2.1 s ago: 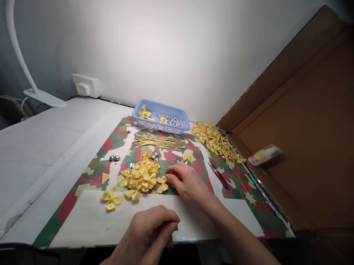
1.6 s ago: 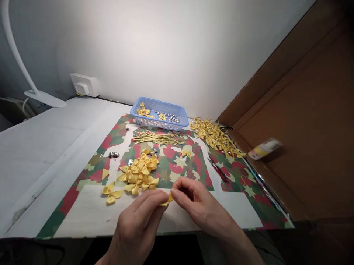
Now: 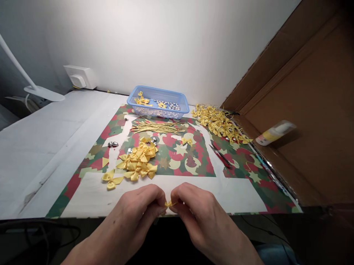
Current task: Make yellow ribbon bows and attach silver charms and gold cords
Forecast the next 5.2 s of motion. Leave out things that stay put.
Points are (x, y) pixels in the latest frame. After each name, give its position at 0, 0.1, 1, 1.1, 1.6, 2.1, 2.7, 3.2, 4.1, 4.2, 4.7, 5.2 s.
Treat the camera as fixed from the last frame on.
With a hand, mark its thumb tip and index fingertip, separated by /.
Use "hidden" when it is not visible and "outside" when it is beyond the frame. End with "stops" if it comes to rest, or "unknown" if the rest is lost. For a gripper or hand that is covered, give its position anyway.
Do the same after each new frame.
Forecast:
yellow ribbon bow: (169, 205) (169, 205) (169, 203) (170, 201) (170, 200) (166, 199) (166, 198) (165, 197) (188, 165) (197, 146) (196, 142) (196, 142)
left hand: (156, 201)/(159, 214) (158, 203)/(158, 214) (169, 202)/(167, 191) (168, 201)/(168, 190) (167, 201)/(169, 193) (171, 199)/(166, 198) (169, 193)/(168, 208) (168, 194)/(166, 213) (168, 188)/(168, 179) (165, 189)/(168, 183) (164, 190)/(169, 194) (162, 191)/(166, 203)
right hand: (180, 203)/(176, 211) (181, 203)/(177, 211) (176, 205)/(174, 208) (175, 203)/(172, 208) (170, 198)/(170, 207) (166, 183)/(168, 194) (171, 192)/(172, 202) (176, 182)/(172, 181) (191, 161)/(191, 167) (200, 143)/(200, 150) (199, 136)/(201, 132) (159, 171)/(158, 175)

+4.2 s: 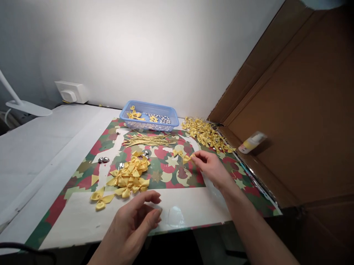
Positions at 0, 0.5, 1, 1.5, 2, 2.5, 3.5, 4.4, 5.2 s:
yellow ribbon bow: (141, 185) (141, 185) (140, 188) (148, 198) (159, 221) (156, 222) (161, 228) (157, 221) (154, 219)
left hand: (158, 204)/(160, 197) (157, 205)/(162, 208) (155, 206)/(159, 219) (149, 193)/(150, 195) (148, 203)/(155, 196) (160, 221)/(161, 220) (153, 226)/(153, 236) (157, 221)/(155, 208) (157, 220)/(151, 201)
right hand: (190, 155)/(190, 162) (189, 148)/(191, 143) (152, 185)/(150, 189) (155, 203)/(156, 212) (164, 204)/(163, 199) (169, 221)/(160, 235) (171, 219)/(167, 228) (167, 215)/(161, 221) (161, 199)/(159, 202)

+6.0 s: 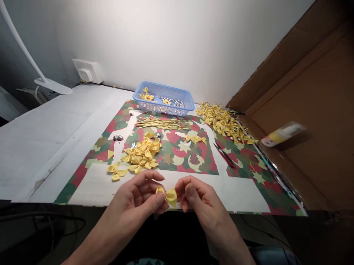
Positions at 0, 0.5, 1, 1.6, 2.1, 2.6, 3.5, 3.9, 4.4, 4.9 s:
yellow ribbon bow: (167, 195) (168, 193) (172, 192) (203, 143) stops
yellow ribbon bow: (150, 163) (150, 163) (150, 163) (150, 163) (150, 163) (165, 161) (163, 195) (169, 201) (168, 204) (168, 205)
left hand: (166, 187)/(163, 180) (171, 186)/(163, 178) (170, 185)/(167, 172) (166, 185)/(168, 185) (165, 195)/(167, 206) (147, 175)/(150, 175) (160, 174)/(167, 174) (170, 196)/(168, 197) (169, 195)/(171, 202) (165, 195)/(162, 206)
right hand: (184, 179)/(175, 195) (173, 183)/(172, 194) (176, 180)/(178, 195) (204, 140)/(207, 137) (166, 160)/(164, 161) (166, 167)/(172, 180) (171, 187)/(169, 193) (173, 189)/(174, 192) (174, 193)/(172, 202) (178, 196)/(178, 205)

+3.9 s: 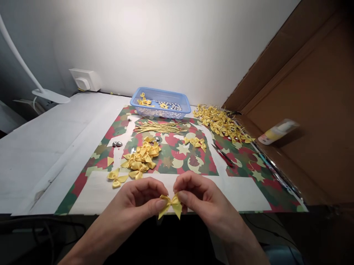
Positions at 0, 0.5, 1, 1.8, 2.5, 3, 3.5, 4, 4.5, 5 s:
yellow ribbon bow: (170, 205) (169, 208) (169, 209) (170, 212) (168, 212) (168, 212) (169, 213) (171, 212) (172, 210) (170, 200)
left hand: (171, 200)/(169, 201) (170, 199)/(173, 206) (166, 199)/(164, 210) (161, 207)/(161, 217) (162, 203)/(161, 219) (159, 204)/(160, 219) (156, 208)/(155, 220) (159, 208)/(158, 216) (170, 203)/(166, 193) (169, 197)/(166, 191)
right hand: (174, 193)/(174, 196) (175, 197)/(173, 205) (179, 200)/(179, 208) (181, 200)/(176, 209) (178, 205)/(179, 215) (179, 206)/(177, 215) (179, 207)/(179, 216) (181, 205)/(181, 213) (179, 194)/(178, 199) (174, 189)/(177, 208)

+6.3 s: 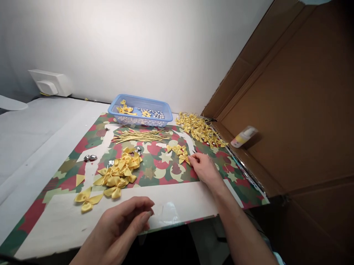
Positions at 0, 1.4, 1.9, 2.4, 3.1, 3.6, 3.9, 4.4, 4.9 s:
yellow ribbon bow: (129, 177) (132, 179) (151, 202) (158, 204) (165, 204) (162, 215) (161, 219) (159, 220) (160, 227)
right hand: (188, 156)/(190, 156) (143, 176)/(142, 181) (163, 212)/(157, 220) (173, 201)/(168, 202) (169, 194)/(165, 189) (172, 195)/(165, 193) (164, 203)/(160, 206) (163, 205)/(161, 212) (164, 216)/(164, 224)

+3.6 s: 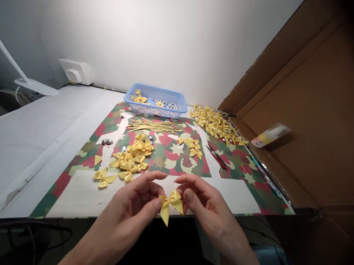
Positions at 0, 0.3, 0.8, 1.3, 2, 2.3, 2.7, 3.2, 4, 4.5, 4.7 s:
yellow ribbon bow: (170, 204) (169, 208) (167, 208) (170, 214) (168, 206) (166, 207) (165, 207) (164, 209) (167, 202) (164, 204) (163, 202)
left hand: (163, 194)/(166, 175) (164, 194)/(169, 193) (166, 196)/(168, 200) (164, 196)/(163, 195) (163, 197)/(168, 196) (158, 201)/(161, 211) (157, 198)/(158, 214) (159, 203)/(153, 220) (168, 203)/(164, 190) (166, 204)/(162, 188) (165, 202)/(159, 186)
right hand: (183, 187)/(174, 183) (173, 193)/(168, 195) (172, 195)/(169, 201) (173, 205)/(172, 213) (175, 204)/(171, 205) (175, 202)/(173, 210) (175, 202)/(173, 210) (175, 203)/(174, 212) (169, 204)/(168, 208) (168, 188)/(166, 194) (170, 193)/(169, 202)

